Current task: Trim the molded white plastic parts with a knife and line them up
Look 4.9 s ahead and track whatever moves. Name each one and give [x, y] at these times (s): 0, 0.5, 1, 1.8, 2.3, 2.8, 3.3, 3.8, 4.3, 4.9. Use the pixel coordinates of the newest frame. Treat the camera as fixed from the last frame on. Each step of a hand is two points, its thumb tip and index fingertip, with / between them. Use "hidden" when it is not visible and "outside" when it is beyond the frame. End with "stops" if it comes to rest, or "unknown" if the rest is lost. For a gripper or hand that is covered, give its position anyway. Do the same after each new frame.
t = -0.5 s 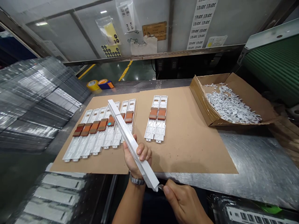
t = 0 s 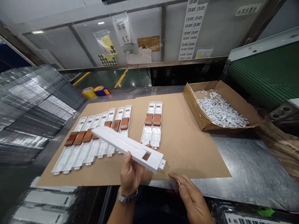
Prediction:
long white molded plastic part: [128, 148] [109, 151] [109, 150] [134, 158] [115, 169] [128, 145] [130, 145] [132, 145] [133, 144] [134, 143]
craft knife with cream handle: [180, 185] [172, 179] [171, 179] [193, 173] [190, 170] [179, 182] [167, 194] [164, 185] stops
left hand: [128, 149]/[135, 142] [135, 153]/[127, 150] [135, 153]/[126, 153] [131, 160]/[139, 158] [107, 157]/[117, 154] [129, 145]/[135, 143] [131, 144]/[138, 143] [133, 144]/[139, 144] [134, 144]/[140, 143] [136, 143]/[140, 143]
right hand: [179, 187]/[169, 177] [174, 185]/[170, 169] [172, 184]/[168, 168] [185, 170]/[186, 156] [177, 171]/[174, 171] unknown

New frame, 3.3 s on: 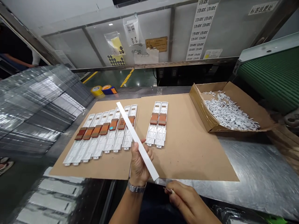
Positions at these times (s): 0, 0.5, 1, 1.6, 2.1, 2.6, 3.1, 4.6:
long white molded plastic part: [137, 141] [139, 141] [140, 141] [141, 140] [139, 141] [131, 142] [121, 139] [122, 140]
craft knife with cream handle: [172, 191] [169, 183] [168, 183] [168, 183] [178, 168] [184, 166] [174, 171] [179, 170]
left hand: [139, 141]/[145, 141] [140, 141]/[145, 141] [141, 140]/[147, 141] [143, 140]/[147, 141] [146, 143]/[145, 137] [146, 146]/[131, 135] [146, 145]/[124, 135] [145, 146]/[124, 136]
right hand: [170, 192]/[169, 200] [169, 180]/[173, 194] [168, 179]/[172, 193] [165, 181]/[170, 196] [168, 166]/[169, 155] [182, 164]/[175, 155] [175, 173]/[170, 169] [177, 172]/[176, 174]

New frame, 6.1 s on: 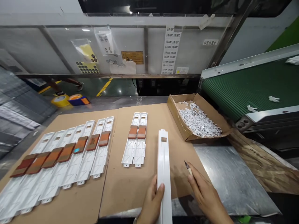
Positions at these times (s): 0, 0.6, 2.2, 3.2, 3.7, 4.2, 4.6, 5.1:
long white molded plastic part: [164, 177] [160, 166] [160, 165] hidden hidden hidden [159, 165] [161, 168]
craft knife with cream handle: [191, 172] [174, 149] [167, 151] [168, 149] [168, 144] [164, 139] [167, 144] [194, 153]
left hand: [162, 182]/[163, 173] [164, 171]/[163, 153] [161, 169]/[164, 166] unknown
right hand: [189, 175]/[186, 162] [175, 150]/[173, 150] [167, 149]/[171, 154] [167, 146]/[173, 148] [168, 144]/[170, 144] [165, 139]/[167, 139] [164, 144]/[164, 144] [189, 154]/[189, 155]

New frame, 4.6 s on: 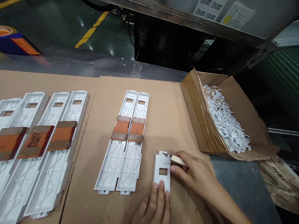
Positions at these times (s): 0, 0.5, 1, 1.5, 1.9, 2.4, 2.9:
long white molded plastic part: [161, 193] [165, 205] [164, 198] [161, 204] stops
craft knife with cream handle: [178, 161] [224, 188] [261, 223] [177, 196] [174, 195] [174, 195] [174, 192]
left hand: [163, 209]/[168, 192] outside outside/[176, 197] outside/[164, 199] outside/[164, 200] stops
right hand: [173, 161]/[172, 157] [218, 191]/[209, 182] outside/[234, 204] [182, 204]/[177, 188] [179, 201]/[174, 187] [178, 201]/[175, 188] [178, 196]/[175, 185]

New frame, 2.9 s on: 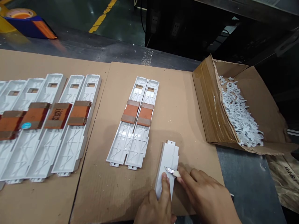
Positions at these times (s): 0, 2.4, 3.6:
long white molded plastic part: [165, 185] outside outside
left hand: [165, 210]/[167, 180] outside outside

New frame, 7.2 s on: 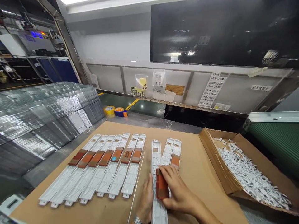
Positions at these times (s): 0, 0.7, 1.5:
long white molded plastic part: hidden [163, 207] [152, 178]
orange taped weight block: [162, 184] outside [152, 174]
right hand: [167, 200]/[158, 168] [169, 198]/[169, 180] [168, 172]/[165, 167]

